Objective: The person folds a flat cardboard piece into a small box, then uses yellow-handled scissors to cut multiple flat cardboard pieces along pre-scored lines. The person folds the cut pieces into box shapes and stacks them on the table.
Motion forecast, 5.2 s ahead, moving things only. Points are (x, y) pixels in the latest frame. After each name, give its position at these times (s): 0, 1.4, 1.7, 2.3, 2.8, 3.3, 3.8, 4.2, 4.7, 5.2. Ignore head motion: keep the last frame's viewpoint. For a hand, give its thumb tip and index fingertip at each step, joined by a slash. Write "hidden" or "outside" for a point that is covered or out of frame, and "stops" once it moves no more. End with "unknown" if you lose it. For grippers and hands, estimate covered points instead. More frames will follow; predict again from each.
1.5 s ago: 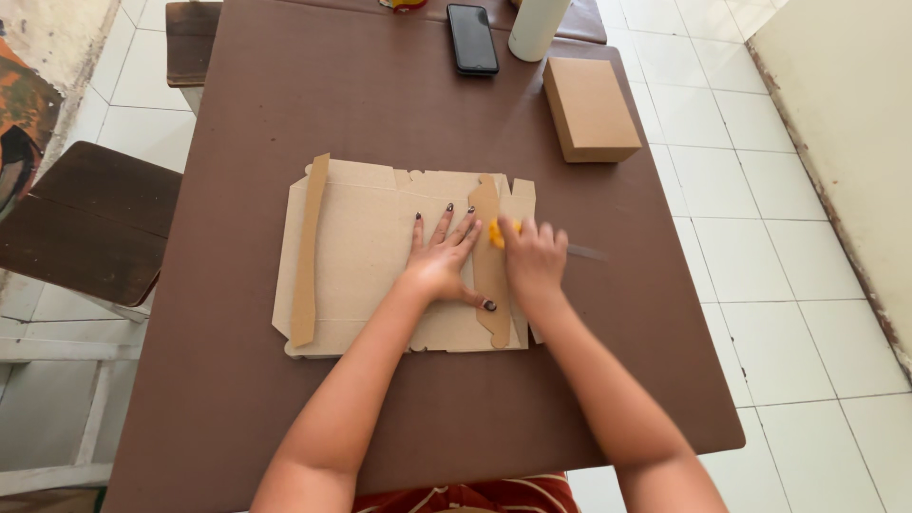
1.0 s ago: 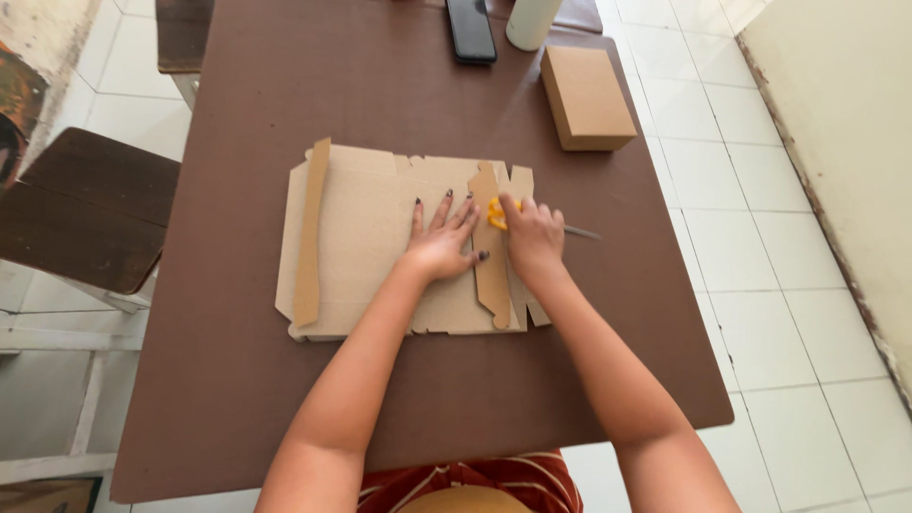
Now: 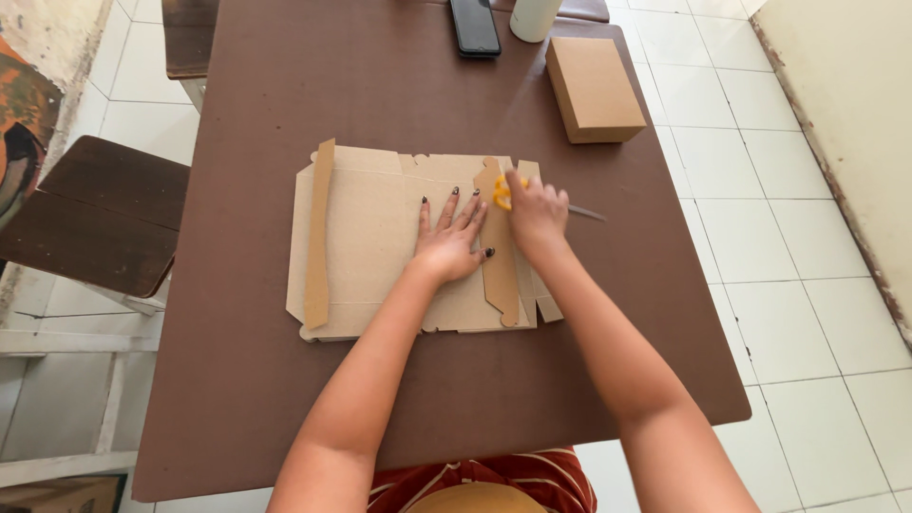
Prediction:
yellow-handled scissors: (533, 200) (548, 304) (563, 247) (570, 236) (457, 258) (519, 250) (518, 237) (508, 184) (521, 280) (506, 180)
flat cardboard box blank with folded flaps: (413, 241) (409, 246) (407, 246) (460, 249) (428, 251) (434, 246) stops
left hand: (484, 253)/(483, 202) (482, 258)/(475, 206) (501, 250)/(481, 193) (438, 248)/(429, 209) (410, 230)/(413, 216) (454, 253)/(433, 200) (458, 264)/(438, 207) (457, 271)/(441, 208) stops
right hand: (522, 204)/(512, 172) (529, 305)/(522, 279) (528, 247)/(552, 230) (551, 237)/(564, 228) (421, 278)/(449, 252) (502, 262)/(506, 229) (505, 238)/(493, 222) (500, 189)/(488, 163) (511, 282)/(496, 262) (493, 175)/(485, 153)

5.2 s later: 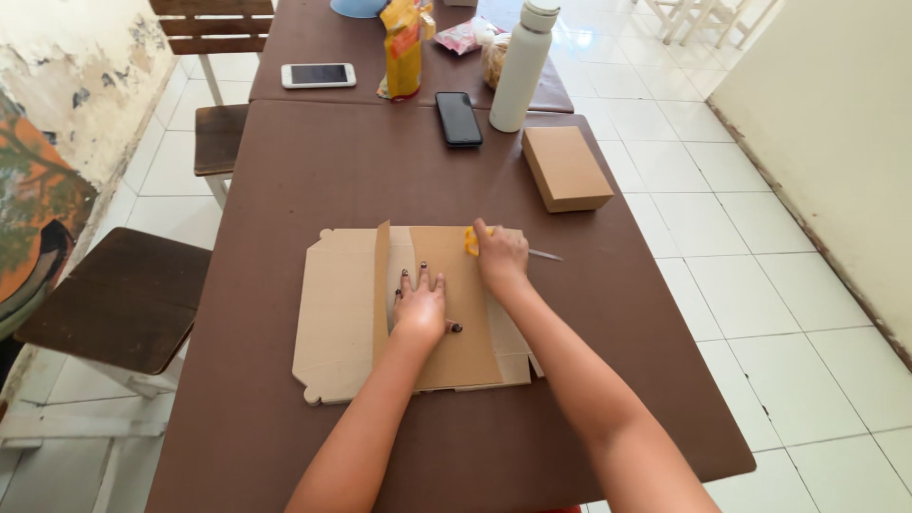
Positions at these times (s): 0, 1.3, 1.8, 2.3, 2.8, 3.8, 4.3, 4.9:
yellow-handled scissors: (500, 247) (520, 344) (566, 275) (586, 289) (591, 291) (571, 286) (551, 298) (528, 311)
flat cardboard box blank with folded flaps: (435, 306) (435, 306) (433, 309) (438, 311) (445, 322) (440, 326) (458, 380) (458, 382)
left hand: (453, 331)/(439, 272) (454, 331)/(442, 272) (461, 326)/(426, 261) (446, 317)/(422, 302) (438, 356)/(424, 330) (467, 222)/(463, 223) (493, 269)/(486, 269) (489, 269)/(481, 241)
right hand: (488, 243)/(480, 224) (511, 346)/(495, 325) (540, 279)/(563, 244) (578, 288)/(577, 252) (583, 289)/(584, 252) (564, 285)/(562, 248) (543, 302)/(537, 259) (523, 319)/(512, 270)

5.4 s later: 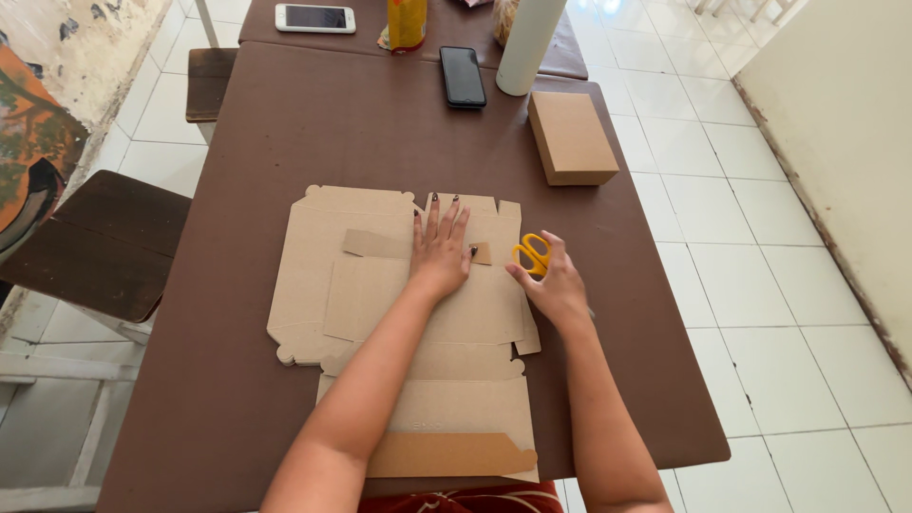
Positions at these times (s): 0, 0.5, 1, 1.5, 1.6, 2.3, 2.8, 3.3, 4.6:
yellow-handled scissors: (547, 269) (515, 246) (514, 242) (513, 232) (515, 232) (540, 268) (566, 288) (535, 279) (520, 264)
flat cardboard box blank with folded flaps: (425, 351) (426, 349) (423, 347) (423, 346) (423, 349) (413, 355) (425, 346) (427, 321) (422, 305)
left hand: (468, 253)/(464, 207) (468, 247)/(465, 213) (467, 246)/(465, 212) (467, 246)/(465, 211) (467, 245)/(464, 211) (472, 254)/(471, 245) (484, 219)/(479, 214) (485, 259)/(486, 224) (472, 248)/(475, 211)
right hand: (512, 263)/(547, 232) (500, 242)/(488, 222) (502, 240)/(489, 218) (499, 232)/(489, 210) (498, 231)/(488, 209) (499, 262)/(531, 231) (523, 297)/(543, 297) (515, 261)/(530, 259) (505, 259)/(495, 238)

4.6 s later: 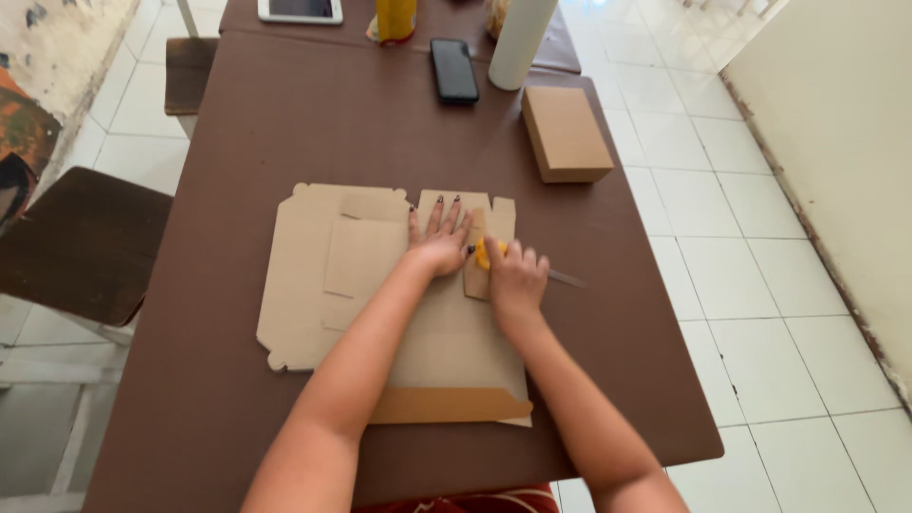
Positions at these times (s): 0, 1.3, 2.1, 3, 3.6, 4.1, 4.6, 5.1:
yellow-handled scissors: (516, 264) (512, 223) (516, 249) (521, 291) (543, 270) (536, 277) (540, 271) (514, 303)
flat cardboard box blank with folded flaps: (418, 306) (422, 306) (421, 305) (418, 301) (419, 315) (425, 279) (426, 277) (422, 272)
left hand: (467, 248)/(469, 210) (463, 246)/(469, 210) (464, 245)/(470, 207) (465, 243)/(467, 207) (486, 265)/(469, 216) (485, 240)/(487, 205) (476, 270)/(477, 239) (472, 268)/(476, 233)
right hand: (501, 259)/(490, 238) (498, 220)/(489, 200) (502, 250)/(491, 228) (511, 291)/(496, 269) (511, 266)/(547, 232) (504, 281)/(516, 271) (522, 268)/(523, 249) (502, 311)/(482, 291)

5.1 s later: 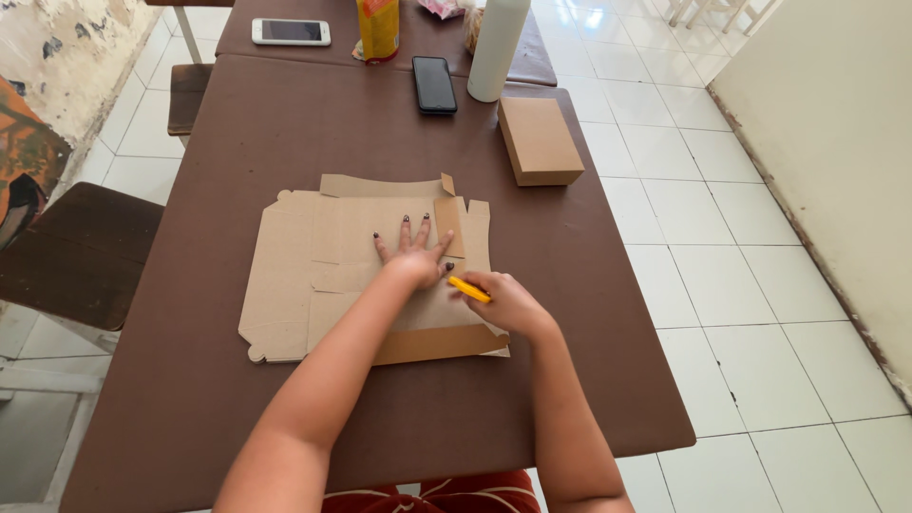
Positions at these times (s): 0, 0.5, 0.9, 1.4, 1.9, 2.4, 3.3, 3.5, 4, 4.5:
yellow-handled scissors: (480, 295) (471, 319) (505, 263) (493, 250) (489, 244) (492, 249) (510, 260) (520, 260) (505, 274) (494, 270)
flat cardboard box blank with folded flaps: (395, 268) (397, 281) (400, 284) (401, 279) (398, 276) (397, 281) (391, 289) (388, 290) (386, 249) (386, 236)
left hand: (446, 266)/(450, 233) (447, 270)/(447, 233) (446, 266)/(448, 231) (445, 262)/(450, 229) (444, 263)/(449, 228) (444, 263)/(449, 229) (459, 376)/(448, 305) (457, 390)/(463, 322) (463, 335)/(464, 297) (459, 316)/(450, 251)
right hand: (468, 303)/(450, 284) (454, 347)/(444, 321) (488, 262)/(493, 233) (480, 249)/(471, 226) (480, 248)/(469, 222) (480, 253)/(471, 223) (479, 274)/(511, 228) (501, 252)/(516, 248) (478, 282)/(491, 278) (473, 269)/(484, 267)

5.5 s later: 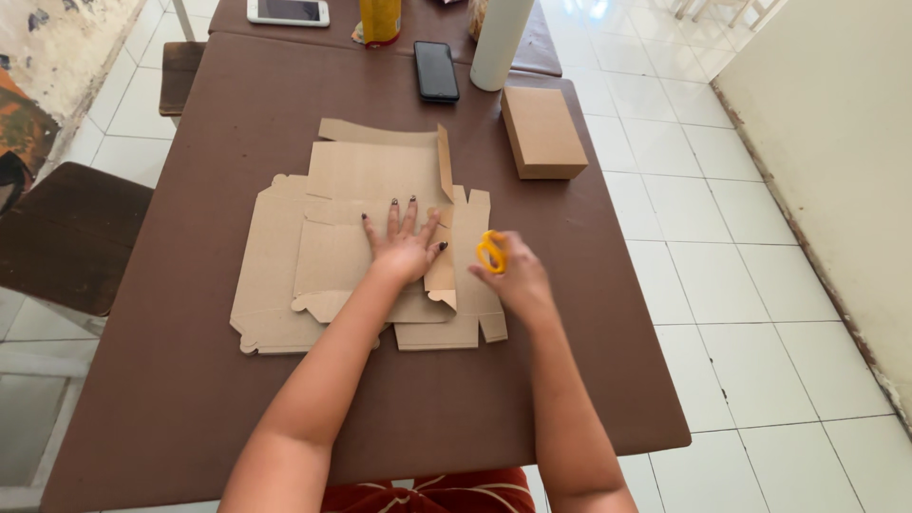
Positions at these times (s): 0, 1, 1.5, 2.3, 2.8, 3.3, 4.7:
yellow-handled scissors: (503, 261) (511, 288) (481, 277) (477, 248) (475, 236) (479, 268) (494, 298)
left hand: (439, 244)/(437, 208) (437, 247)/(433, 207) (430, 243)/(434, 211) (428, 245)/(433, 212) (429, 247)/(433, 212) (430, 245)/(433, 210) (435, 304)/(439, 250)
right hand: (472, 268)/(499, 236) (475, 288)/(506, 259) (464, 275)/(460, 257) (470, 256)/(457, 239) (466, 241)/(454, 224) (471, 277)/(456, 257) (472, 298)/(468, 275)

